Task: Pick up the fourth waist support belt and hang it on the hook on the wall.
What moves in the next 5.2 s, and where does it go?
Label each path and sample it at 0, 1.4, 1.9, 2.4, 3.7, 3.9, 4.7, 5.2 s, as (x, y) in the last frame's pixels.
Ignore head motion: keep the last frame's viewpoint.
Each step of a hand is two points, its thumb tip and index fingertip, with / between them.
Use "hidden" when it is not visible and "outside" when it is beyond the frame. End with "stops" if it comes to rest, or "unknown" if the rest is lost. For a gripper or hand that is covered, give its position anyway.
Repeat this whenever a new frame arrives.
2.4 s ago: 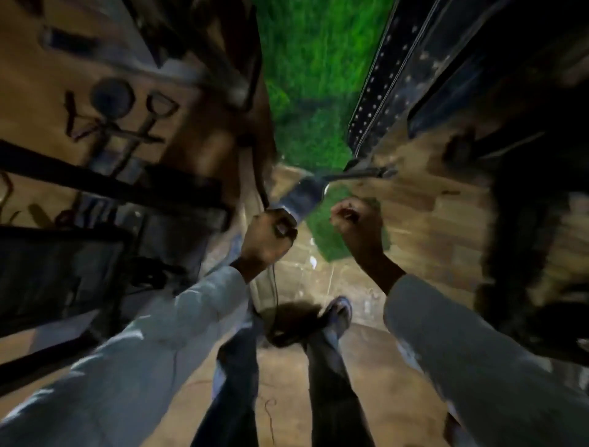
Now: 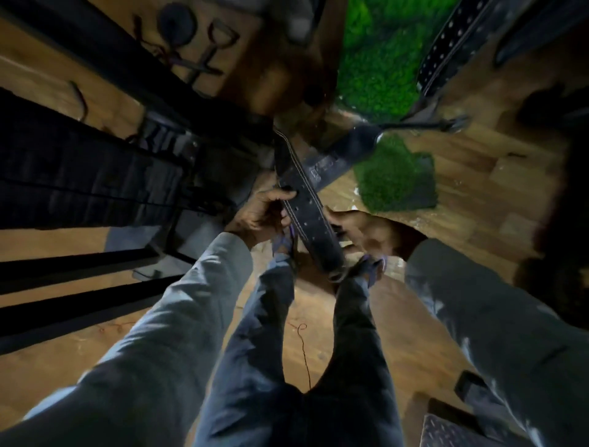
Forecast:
black Iron Blast weightlifting belt: (304, 207) hidden outside (239, 128) (340, 164) (337, 177) (315, 95) (331, 102)

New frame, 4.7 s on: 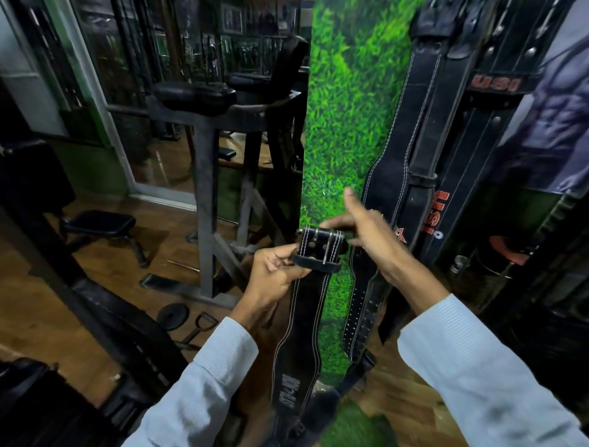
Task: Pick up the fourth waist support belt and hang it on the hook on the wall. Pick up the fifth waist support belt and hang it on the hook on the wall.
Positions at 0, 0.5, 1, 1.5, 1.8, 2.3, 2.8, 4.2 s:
black Iron Blast weightlifting belt: (294, 387) (296, 388) (316, 355) (343, 245) (344, 207) (338, 190) (335, 223) (333, 247)
left hand: (313, 267)/(318, 252) (320, 262)/(322, 251) (333, 227)/(331, 222) (364, 112)/(370, 96) (370, 46)/(376, 30) (366, 47)/(369, 38) (356, 75)/(356, 95) (293, 350)/(299, 362)
right hand: (347, 187)/(318, 225) (330, 219)/(330, 232) (357, 169)/(365, 170) (407, 37)/(418, 25) outside outside (381, 88)/(377, 99) (332, 355)/(318, 371)

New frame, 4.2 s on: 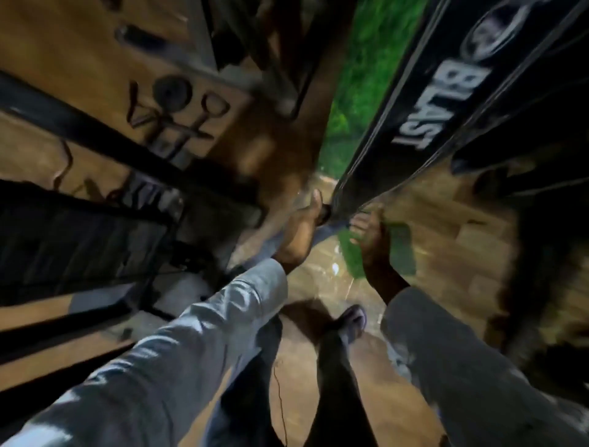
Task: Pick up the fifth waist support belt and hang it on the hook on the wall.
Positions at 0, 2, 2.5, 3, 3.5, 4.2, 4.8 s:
black USI Universal weightlifting belt: (269, 247) (308, 263) (418, 318) (532, 308) (433, 248) (305, 420) outside
right hand: (378, 203)/(351, 217) (293, 272)/(286, 276) (361, 300)/(364, 290) (469, 251)/(435, 218) (468, 256)/(400, 218) (403, 193)/(364, 166) (386, 177)/(339, 195)

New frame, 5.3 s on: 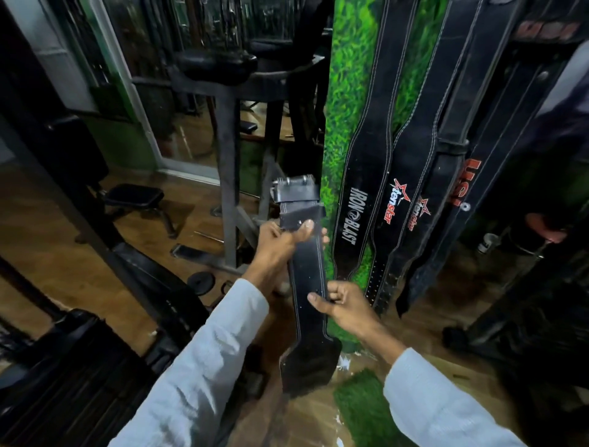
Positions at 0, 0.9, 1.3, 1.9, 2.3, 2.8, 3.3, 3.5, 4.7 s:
black USI Universal weightlifting belt: (308, 373) (297, 371) (296, 345) (300, 228) (322, 163) (327, 155) (326, 201) (324, 211) (336, 271)
left hand: (313, 227)/(316, 230) (333, 234)/(336, 227) (327, 220)/(337, 212) (326, 137)/(333, 132) (351, 26)/(356, 28) (353, 27)/(359, 28) (343, 121)/(342, 122) (344, 126)/(336, 141) (338, 208)/(335, 192)
right hand: (309, 301)/(319, 304) (374, 122)/(331, 163) (333, 134)/(332, 155) (346, 19)/(354, 14) outside outside (352, 65)/(357, 73) (345, 103)/(348, 100) (356, 213)/(363, 202)

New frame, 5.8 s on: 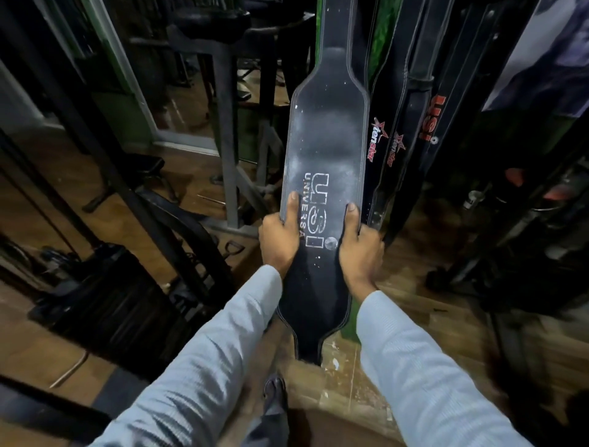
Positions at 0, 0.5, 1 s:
black USI Universal weightlifting belt: (320, 207) (311, 209) (281, 204)
left hand: (296, 191)/(297, 231) (287, 222)/(290, 251) (260, 272)/(260, 271)
right hand: (354, 204)/(348, 243) (343, 242)/(334, 279) (283, 298)/(285, 295)

